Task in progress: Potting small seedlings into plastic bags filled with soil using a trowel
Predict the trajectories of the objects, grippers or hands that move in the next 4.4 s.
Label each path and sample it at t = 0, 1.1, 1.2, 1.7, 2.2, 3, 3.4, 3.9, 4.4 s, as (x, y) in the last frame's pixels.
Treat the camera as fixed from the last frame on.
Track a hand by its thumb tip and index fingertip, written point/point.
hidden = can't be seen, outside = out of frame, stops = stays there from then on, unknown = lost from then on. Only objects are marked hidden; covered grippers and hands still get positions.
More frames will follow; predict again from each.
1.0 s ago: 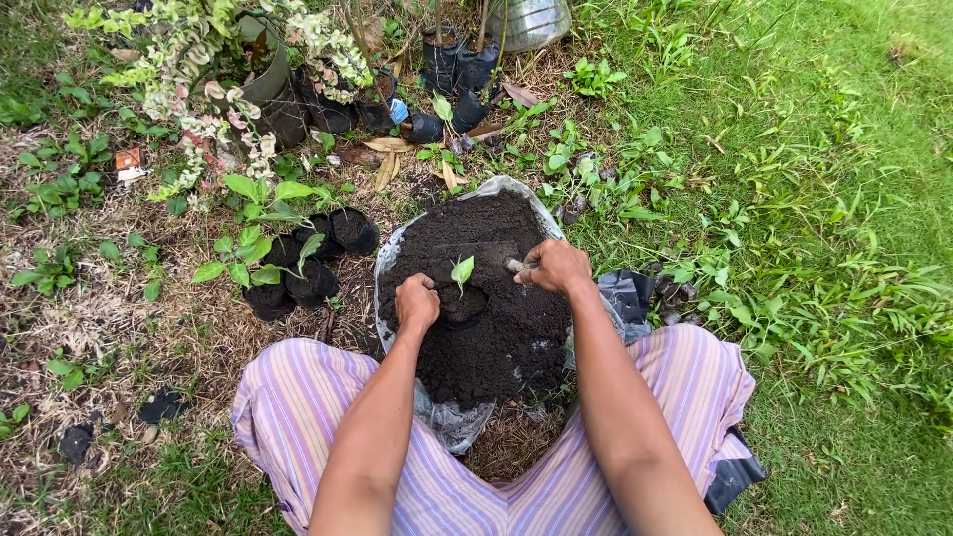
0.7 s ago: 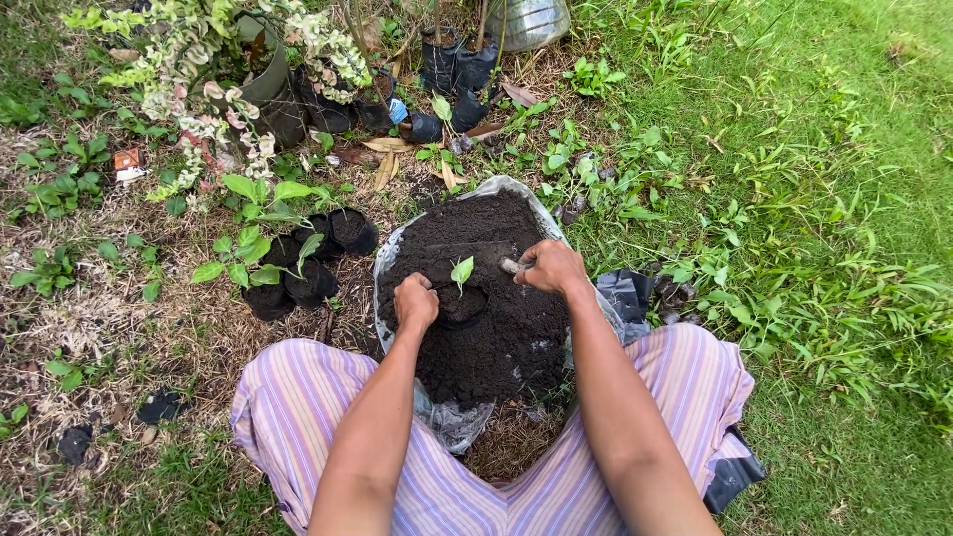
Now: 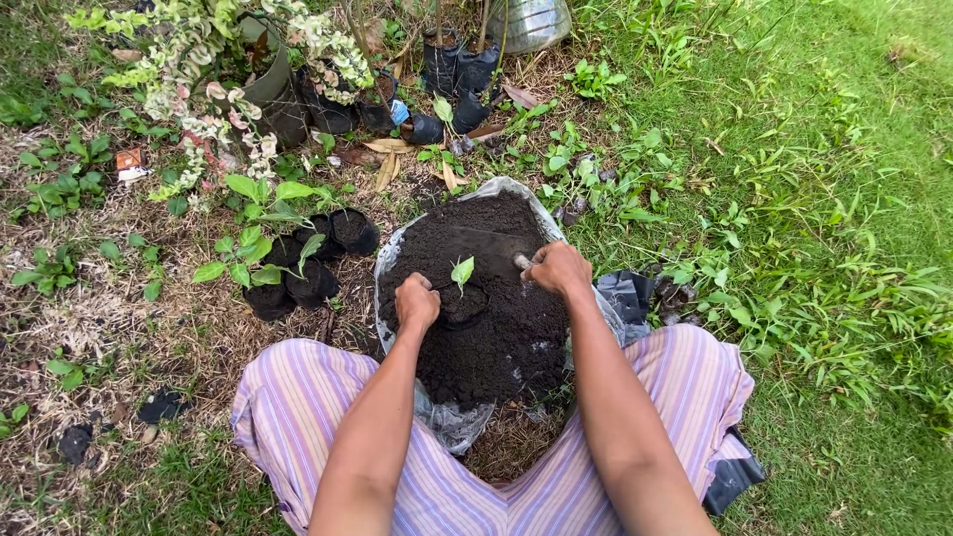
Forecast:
metal trowel with wooden handle: (503, 252) (545, 278) (541, 284) (525, 294) (524, 296) (519, 273) stops
left hand: (435, 292)/(425, 287) (441, 294)/(438, 299) (441, 295)/(440, 299) (442, 296)/(439, 299) (445, 296)/(439, 301) (444, 297)/(438, 300) stops
right hand: (522, 280)/(532, 266) (560, 301)/(567, 293) (559, 304)/(563, 297) (551, 302)/(556, 308) (536, 302)/(555, 314) (543, 285)/(550, 284) (543, 289)/(549, 281) (550, 293)/(553, 274) (547, 296)/(550, 274)

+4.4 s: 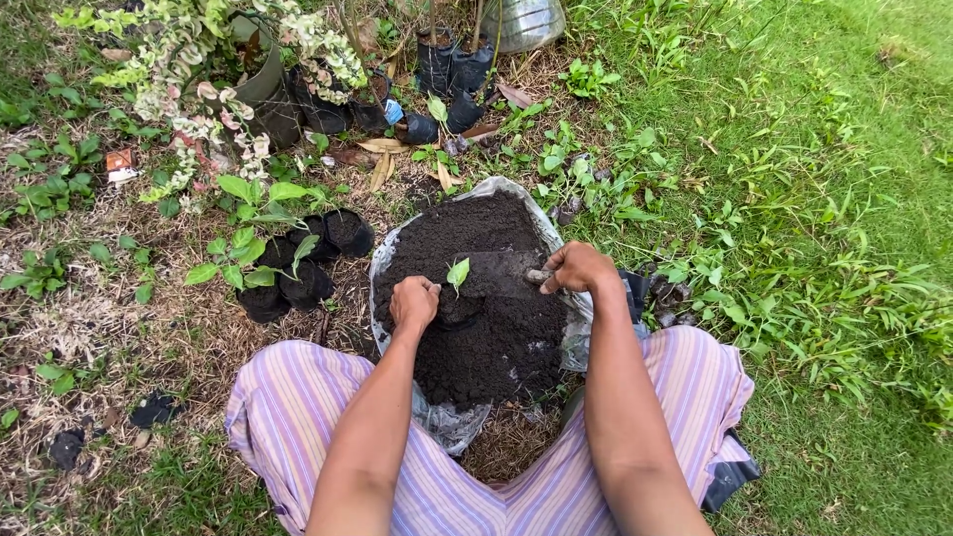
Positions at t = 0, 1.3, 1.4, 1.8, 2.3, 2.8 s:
metal trowel with wooden handle: (511, 272) (499, 270) (498, 269) (504, 260) (504, 264) (508, 251)
right hand: (543, 293)/(545, 272) (536, 287)/(527, 268) (541, 279)/(525, 266) (542, 280)/(532, 259) (543, 285)/(533, 264) (542, 279)/(546, 259)

